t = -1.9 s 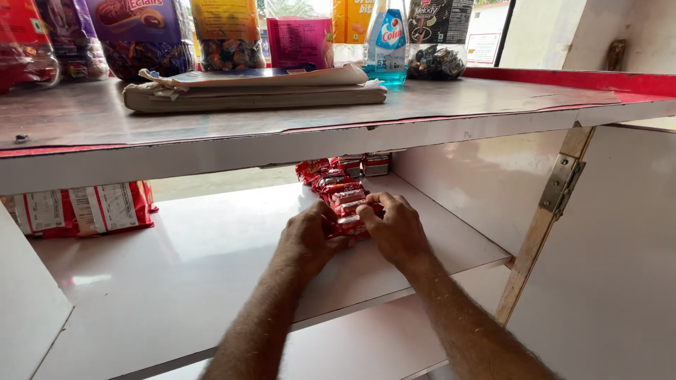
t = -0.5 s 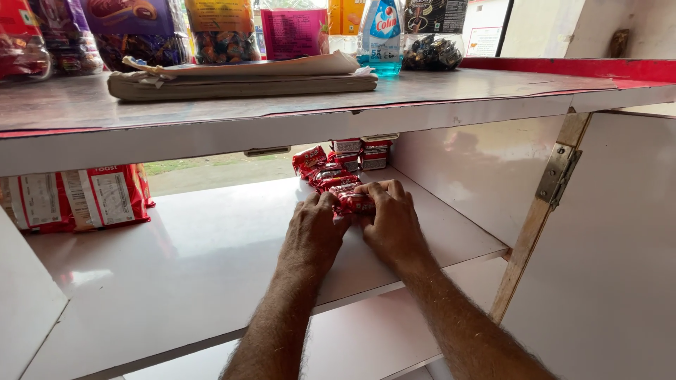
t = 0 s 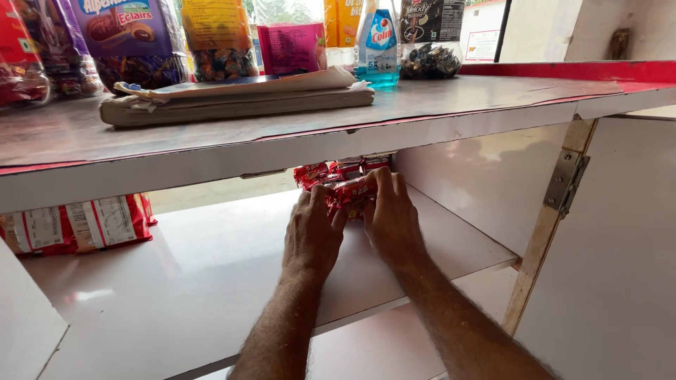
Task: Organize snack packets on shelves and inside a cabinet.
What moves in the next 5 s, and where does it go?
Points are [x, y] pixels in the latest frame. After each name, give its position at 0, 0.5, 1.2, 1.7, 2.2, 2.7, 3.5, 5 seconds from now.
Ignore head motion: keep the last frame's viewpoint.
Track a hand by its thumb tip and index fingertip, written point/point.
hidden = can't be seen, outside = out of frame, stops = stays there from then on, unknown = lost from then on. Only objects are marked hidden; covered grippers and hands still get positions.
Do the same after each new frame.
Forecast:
red biscuit packet: [350, 192] [339, 181] [329, 186] [329, 179] [326, 176] [320, 177] stops
red biscuit packet: [311, 173] [311, 173] [311, 173] [311, 173] [309, 164] [306, 161] [310, 161] [314, 159]
left hand: [345, 212]/[330, 196] [330, 194]/[316, 185] [318, 200]/[310, 192] [298, 193]/[285, 181] [301, 176]/[296, 171] [298, 172]/[289, 160] [311, 170]/[302, 162] [304, 164]/[302, 156]
right hand: [366, 199]/[366, 179] [341, 197]/[352, 178] [334, 207]/[344, 177] [327, 188]/[335, 172] [317, 194]/[327, 162] [313, 197]/[318, 159] [318, 199]/[316, 166] [311, 201]/[316, 169]

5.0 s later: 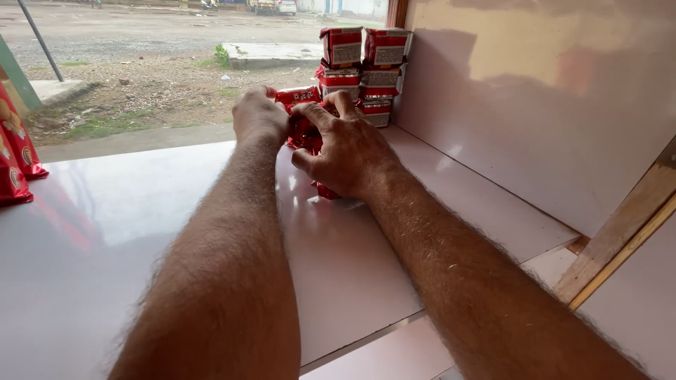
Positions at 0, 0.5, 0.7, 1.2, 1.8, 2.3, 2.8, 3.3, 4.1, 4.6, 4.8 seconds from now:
red biscuit packet: [307, 125] [300, 118] [298, 114] [293, 112] [292, 100] [290, 98] [293, 108] [287, 105] [295, 109] [303, 111] [304, 113]
red biscuit packet: hidden hidden hidden hidden hidden hidden hidden hidden hidden [328, 163] [334, 150]
left hand: [280, 110]/[276, 98] [258, 86]/[271, 105] [266, 90]/[283, 108] [265, 95]/[251, 97] [290, 100]/[277, 90] [284, 114]/[270, 99] [288, 108]/[267, 96] [283, 118]/[273, 106] [300, 123]/[290, 99] [303, 132]/[290, 101] [304, 129]/[290, 98]
right hand: [295, 159]/[301, 111] [294, 132]/[293, 104] [290, 133]/[286, 110] [305, 125]/[289, 103] [295, 121]/[296, 94] [296, 115]/[296, 110] [281, 136]/[293, 113] [289, 120]/[299, 123] [301, 165]/[324, 131] [321, 173]/[350, 140] [334, 151]/[366, 129]

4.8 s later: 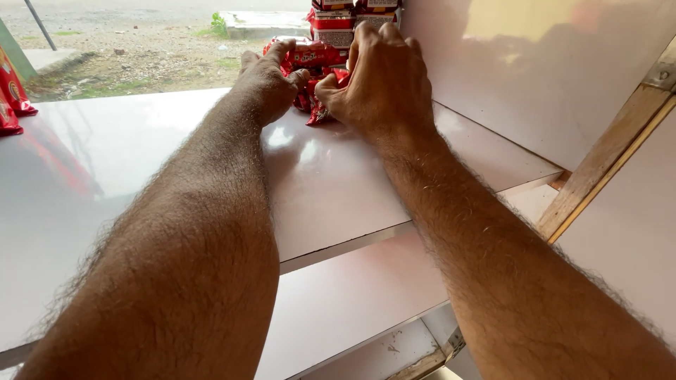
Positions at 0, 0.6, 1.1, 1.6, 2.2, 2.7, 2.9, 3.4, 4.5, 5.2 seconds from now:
red biscuit packet: [306, 55] [303, 44] [293, 45] [301, 41] hidden hidden hidden hidden hidden hidden
red biscuit packet: [333, 81] [311, 62] [309, 57] [320, 56] [328, 52] [332, 57] [325, 51] [313, 30] [294, 17] [302, 20]
stack of red biscuit packets: [320, 109] [310, 93] [310, 85] [314, 88] [317, 91] [317, 91] [317, 91] [317, 91] [308, 65] [306, 73]
left hand: [306, 69]/[292, 40] [296, 77]/[297, 43] [303, 49]/[293, 53] [305, 49]/[283, 15] [312, 55]/[299, 41] [299, 51]/[319, 44] [315, 80]/[319, 77] [321, 60]/[299, 22] [284, 23]/[269, 3] [283, 24]/[290, 13]
right hand: [333, 83]/[362, 60] [325, 87]/[326, 55] [311, 103]/[316, 59] [321, 104]/[341, 52] [317, 61]/[351, 21] [338, 79]/[345, 39] [332, 75]/[344, 42] [327, 67]/[343, 36] [307, 92]/[324, 35] [302, 95]/[304, 36]

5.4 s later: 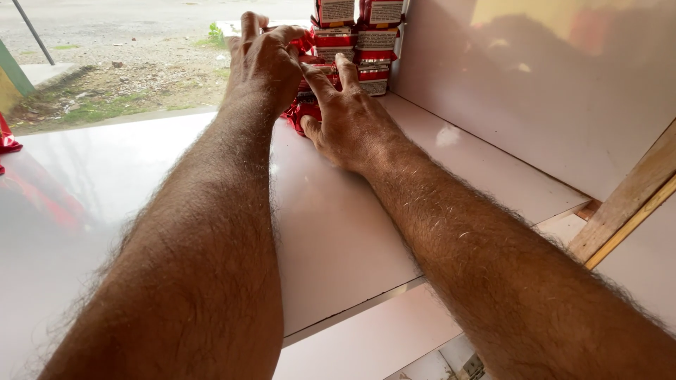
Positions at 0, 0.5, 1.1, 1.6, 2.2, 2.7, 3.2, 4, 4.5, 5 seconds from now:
stack of red biscuit packets: [304, 107] [302, 108] [307, 108] [312, 96] [312, 101] [317, 101] [317, 100] [314, 92] [317, 86] [321, 92]
left hand: [293, 49]/[301, 36] [290, 57]/[296, 36] [290, 40]/[259, 16] [284, 44]/[243, 46] [290, 53]/[240, 46] [290, 55]/[244, 50] [315, 84]/[238, 55] [295, 88]/[258, 72] [296, 97]/[275, 79] [292, 102]/[284, 90]
right hand: [303, 123]/[303, 61] [303, 128]/[304, 56] [305, 121]/[305, 57] [300, 127]/[308, 51] [325, 94]/[325, 59] [308, 104]/[345, 54] [298, 124]/[336, 69] [324, 97]/[342, 66] [321, 114]/[336, 70] [322, 134]/[339, 71]

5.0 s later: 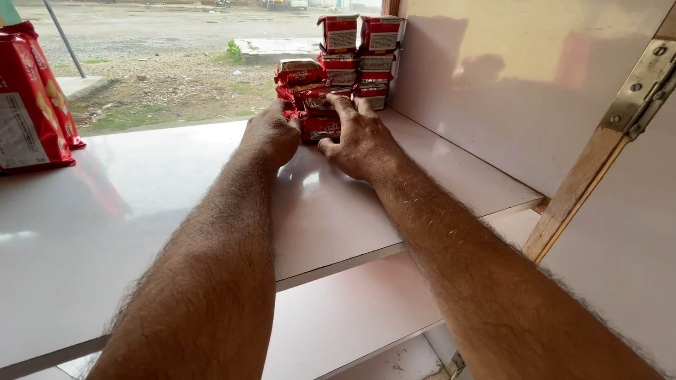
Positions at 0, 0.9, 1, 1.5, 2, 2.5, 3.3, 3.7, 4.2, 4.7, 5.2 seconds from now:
stack of red biscuit packets: [317, 115] [321, 112] [325, 115] [324, 108] [326, 122] [320, 125] [324, 120] [325, 113] [330, 119] [330, 138] [332, 134]
left hand: [296, 119]/[290, 108] [294, 116]/[292, 117] [288, 114]/[284, 118] [281, 127]/[287, 110] [304, 119]/[295, 121] [309, 126]/[295, 120] [313, 127]/[289, 117] [323, 131]/[294, 99] [333, 109]/[291, 98] [286, 99]/[283, 111] [297, 89]/[296, 103]
right hand: [320, 147]/[334, 94] [328, 150]/[350, 88] [342, 149]/[360, 90] [349, 132]/[363, 81] [345, 134]/[365, 103] [336, 123]/[343, 118] [349, 114]/[361, 108] [335, 125]/[352, 85] [361, 125]/[374, 88] [380, 116]/[378, 126] [313, 128]/[323, 136]

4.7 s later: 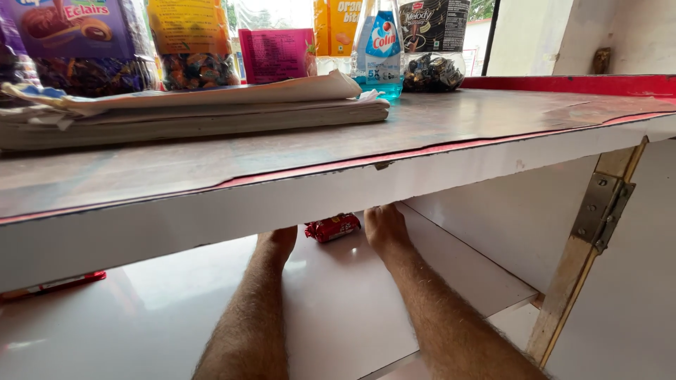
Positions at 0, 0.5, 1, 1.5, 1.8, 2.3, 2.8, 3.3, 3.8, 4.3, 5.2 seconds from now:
stack of red biscuit packets: [332, 227] [333, 229] [329, 221] [331, 221] [328, 221] hidden hidden hidden [321, 213] [323, 215] [314, 214]
left hand: [292, 201]/[290, 207] [301, 192]/[301, 199] [297, 189]/[297, 197] [321, 213]/[315, 207] [310, 195]/[303, 199] [307, 187]/[302, 192] [284, 208]/[280, 211] [275, 248]/[272, 249] [270, 251]/[268, 253] [287, 198]/[282, 201] [270, 191]/[263, 189]
right hand: [374, 207]/[373, 214] [315, 233]/[324, 233] [342, 199]/[359, 203] [342, 203]/[354, 190] [339, 206]/[348, 205] [336, 203]/[343, 201] [363, 217]/[370, 215] [319, 220]/[336, 218] [307, 215]/[328, 215] [305, 213]/[322, 217] [299, 235]/[310, 191]

